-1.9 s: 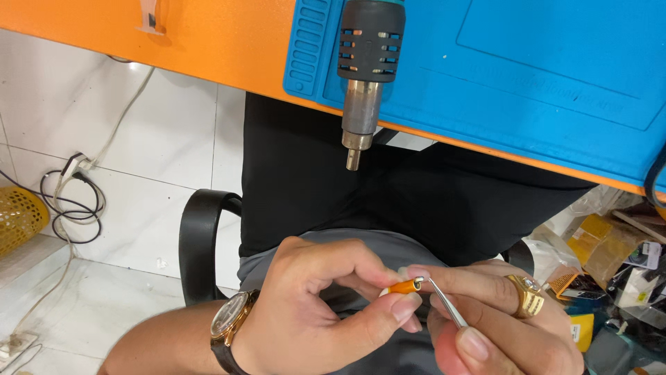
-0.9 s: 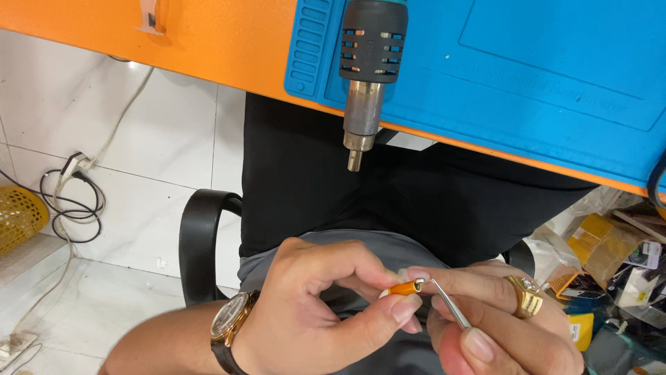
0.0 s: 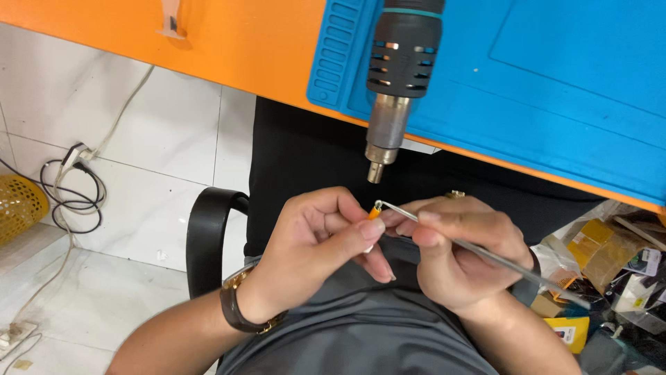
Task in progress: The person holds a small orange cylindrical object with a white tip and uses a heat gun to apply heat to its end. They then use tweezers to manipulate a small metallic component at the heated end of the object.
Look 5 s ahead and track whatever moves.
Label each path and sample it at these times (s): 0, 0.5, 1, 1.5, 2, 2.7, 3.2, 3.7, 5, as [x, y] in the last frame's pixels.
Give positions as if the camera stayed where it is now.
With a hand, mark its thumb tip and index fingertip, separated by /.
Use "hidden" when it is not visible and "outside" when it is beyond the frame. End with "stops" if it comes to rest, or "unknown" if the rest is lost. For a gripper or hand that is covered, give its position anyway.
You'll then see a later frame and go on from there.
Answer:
small orange cylinder with white tip: [373, 217] [363, 204] [367, 206] [367, 207] [378, 239] [462, 323] [486, 345] [488, 353] [481, 330]
metal tweezers: [481, 253] [465, 230] [471, 237] [473, 240] [495, 278] outside outside outside outside
left hand: [377, 227]/[369, 238] [368, 212]/[356, 231] [370, 215]/[362, 232] [370, 216]/[361, 234] [382, 251]/[364, 262] [462, 331]/[458, 303] [479, 355]/[476, 330] [492, 369]/[480, 340] [486, 339]/[481, 333]
right hand: [425, 235]/[426, 219] [412, 218]/[410, 205] [419, 223]/[411, 206] [422, 224]/[412, 206] [443, 261]/[439, 239] [560, 321]/[533, 319] [521, 364]/[505, 330] [525, 360]/[509, 337] [522, 346]/[499, 307]

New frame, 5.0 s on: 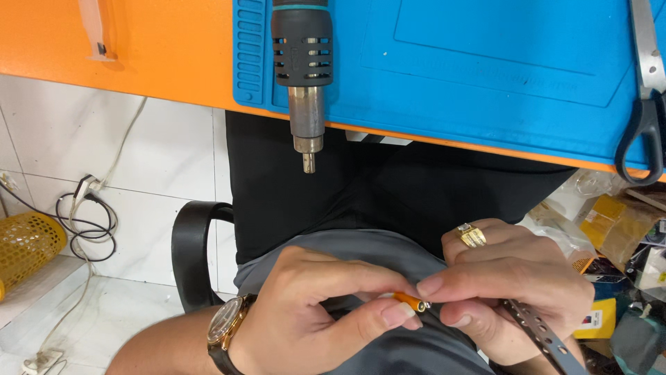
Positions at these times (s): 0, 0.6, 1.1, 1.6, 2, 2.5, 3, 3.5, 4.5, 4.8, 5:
small orange cylinder with white tip: [407, 300] [407, 306] [408, 308] [408, 306] [408, 310] [394, 305] [395, 310] [389, 307] [386, 307] [386, 304] [389, 309]
metal tweezers: [539, 333] [530, 338] [528, 337] [521, 337] [532, 331] [496, 358] [475, 353] [541, 299] [455, 356] [520, 353] [538, 328]
left hand: [406, 307]/[413, 304] [403, 309]/[414, 298] [404, 312]/[411, 301] [406, 313]/[413, 309] [398, 306]/[412, 292] [388, 306]/[402, 286] [391, 312]/[399, 291] [370, 300]/[394, 296] [376, 309]/[394, 290] [367, 298]/[389, 290] [373, 303]/[395, 296]
right hand: [454, 313]/[434, 279] [436, 314]/[413, 294] [433, 315]/[412, 287] [436, 317]/[412, 295] [456, 316]/[425, 301] outside/[516, 360] outside/[486, 357] [533, 327]/[480, 306] [465, 355]/[429, 327] [512, 368]/[475, 342] [536, 351]/[482, 324]

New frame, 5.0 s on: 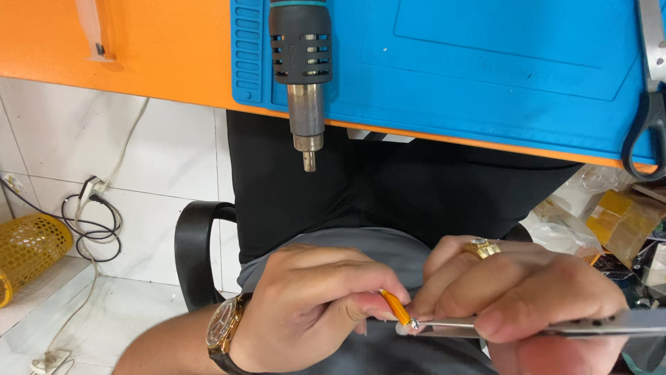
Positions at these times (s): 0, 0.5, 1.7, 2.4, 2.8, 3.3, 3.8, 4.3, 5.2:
small orange cylinder with white tip: [395, 307] [399, 313] [392, 297] [395, 310] [394, 312] [394, 304] [397, 321] [396, 321] [402, 326]
metal tweezers: [552, 327] [549, 274] [467, 341] [539, 320] [480, 347] [455, 359] [539, 303] [473, 356] [535, 286]
left hand: [379, 302]/[401, 295] [381, 307]/[404, 304] [378, 297]/[405, 285] [382, 309]/[407, 297] [384, 310]/[407, 299] [379, 301]/[401, 290] [383, 303]/[406, 309] [385, 306]/[407, 310] [393, 303]/[410, 313]
right hand: [550, 350]/[492, 323] [547, 303]/[485, 304] [470, 354]/[472, 342] [560, 349]/[502, 322] [467, 365]/[511, 348] [470, 357]/[433, 318] [549, 334]/[481, 312] outside/[500, 354] [548, 309]/[478, 308]

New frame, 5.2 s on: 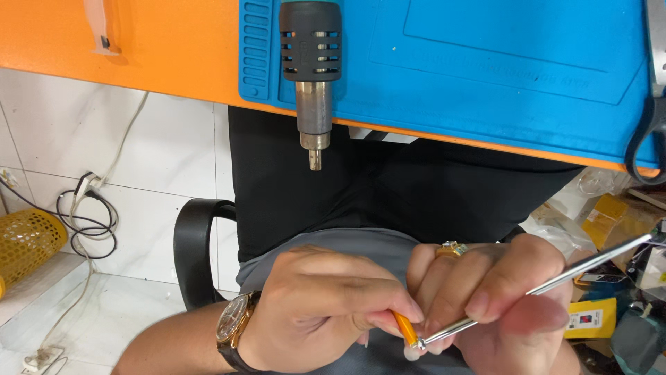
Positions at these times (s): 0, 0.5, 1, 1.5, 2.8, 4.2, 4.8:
small orange cylinder with white tip: [406, 328] [411, 336] [413, 337] [413, 337] [400, 315] [398, 289] [399, 289]
metal tweezers: [541, 290] [518, 272] [504, 266] [506, 274] [454, 361] [437, 337] [435, 337]
left hand: [397, 305]/[414, 315] [410, 330]/[419, 321] [413, 333]/[423, 320] [410, 334]/[421, 321] [390, 311]/[410, 307] [385, 288]/[410, 277] [385, 287]/[409, 278]
right hand: [555, 313]/[483, 311] [532, 286]/[477, 305] [522, 273]/[476, 300] [531, 282]/[481, 307] [459, 365]/[432, 320] [443, 355]/[426, 301] [440, 358]/[426, 298]

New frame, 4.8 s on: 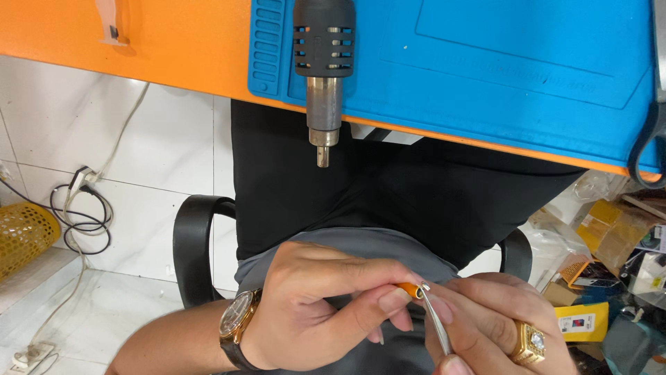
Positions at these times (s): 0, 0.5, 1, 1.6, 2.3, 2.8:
small orange cylinder with white tip: [410, 291] [412, 295] [413, 294] [416, 293] [416, 304] [415, 312]
metal tweezers: [442, 339] [464, 348] [460, 340] [455, 336] [467, 350] [475, 349]
left hand: [397, 289]/[419, 280] [391, 294]/[418, 284] [393, 293]/[419, 284] [404, 296]/[425, 288] [401, 305]/[425, 297] [398, 314]/[427, 303]
right hand: [447, 360]/[433, 300] [451, 340]/[442, 308] [466, 331]/[442, 309] [467, 351]/[442, 302] [452, 338]/[437, 313] [458, 357]/[487, 363]

